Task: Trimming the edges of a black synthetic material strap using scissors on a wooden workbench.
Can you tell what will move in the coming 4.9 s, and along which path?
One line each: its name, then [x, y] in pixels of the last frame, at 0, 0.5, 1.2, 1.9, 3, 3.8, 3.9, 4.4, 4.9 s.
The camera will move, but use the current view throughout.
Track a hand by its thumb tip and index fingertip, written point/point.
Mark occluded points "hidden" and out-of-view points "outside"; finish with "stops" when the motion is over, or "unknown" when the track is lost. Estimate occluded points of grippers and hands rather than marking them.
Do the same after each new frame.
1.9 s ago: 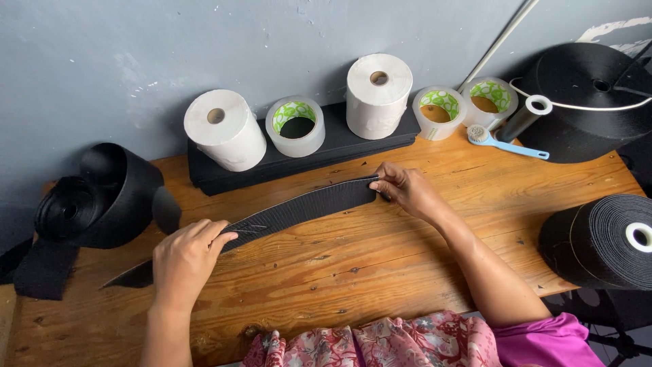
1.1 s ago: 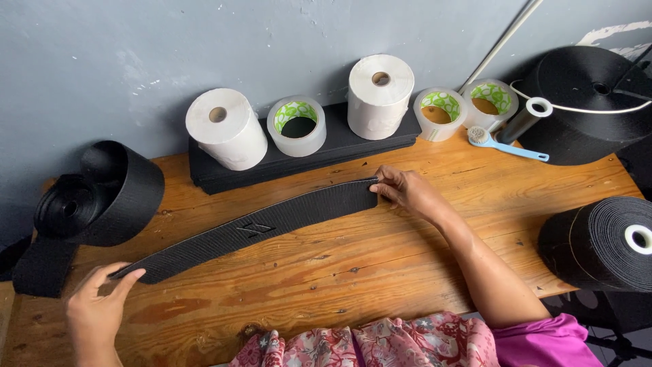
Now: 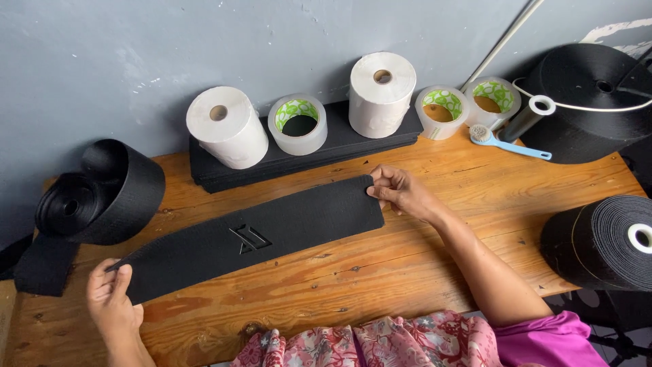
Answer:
black strap with logo: [250, 239] [250, 239] [248, 241] [239, 221] [245, 218] [240, 222] [237, 228] [238, 234] [241, 235]
left hand: [125, 266]/[116, 262] [126, 266]/[116, 262] [138, 265]/[127, 259] [115, 255]/[102, 256] [131, 248]/[124, 247] [116, 253]/[109, 255] [111, 258]/[101, 258] [148, 225]/[116, 214] [346, 195]/[340, 194]
right hand: [368, 190]/[375, 189] [363, 194]/[361, 188] [351, 197]/[349, 192] [362, 186]/[359, 180] [370, 190]/[369, 186] [357, 192]/[364, 192] [354, 196]/[363, 195] [346, 203]/[355, 203] [350, 203]/[352, 200]

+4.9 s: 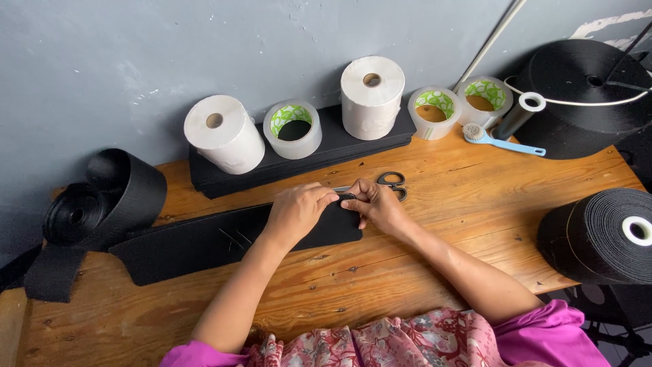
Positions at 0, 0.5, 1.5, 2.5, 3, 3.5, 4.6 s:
black strap with logo: [237, 238] [236, 238] [245, 238] [263, 218] [261, 221] [259, 225] [255, 229]
left hand: [339, 195]/[334, 195] [337, 194]/[333, 194] [302, 204]/[299, 198] [161, 267]/[146, 261] [155, 263]/[143, 270] [153, 263]/[139, 277] [137, 265]/[134, 268]
right hand: [344, 204]/[347, 201] [344, 204]/[345, 199] [349, 197]/[352, 195] [373, 174]/[378, 172] [370, 180]/[379, 178] [370, 183]/[377, 181] [367, 185]/[369, 187]

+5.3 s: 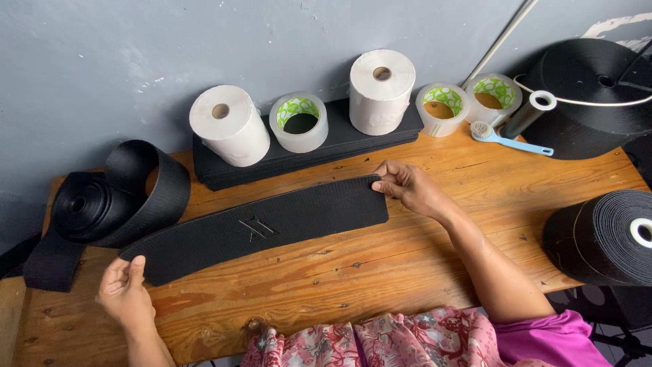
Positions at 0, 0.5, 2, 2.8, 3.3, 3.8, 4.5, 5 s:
left hand: [139, 257]/[130, 256] [140, 258]/[131, 253] [138, 262]/[129, 263] [139, 256]/[130, 258] [223, 223]/[209, 206] [352, 183]/[348, 186] [351, 189]/[348, 193] [352, 185]/[352, 181]
right hand: [374, 185]/[377, 186] [373, 186]/[382, 187] [373, 186]/[382, 188] [360, 181]/[365, 184] [362, 186]/[367, 187] [359, 190]/[357, 188] stops

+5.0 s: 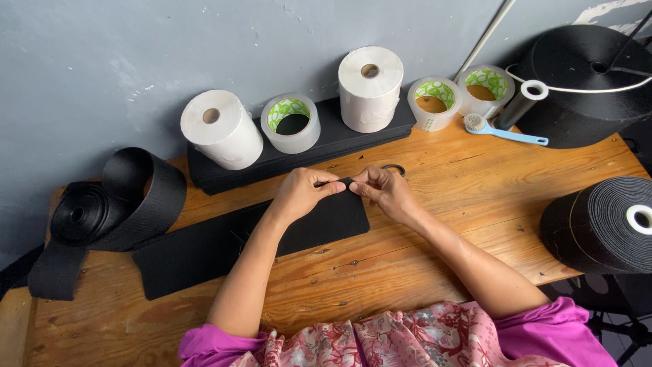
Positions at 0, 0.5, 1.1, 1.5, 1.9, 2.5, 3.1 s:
right hand: [352, 188]/[352, 187] [355, 186]/[354, 183] [360, 199]/[356, 199] [360, 199]/[358, 201] [364, 202]/[360, 204] [365, 202]/[362, 204] [397, 187]/[401, 171]

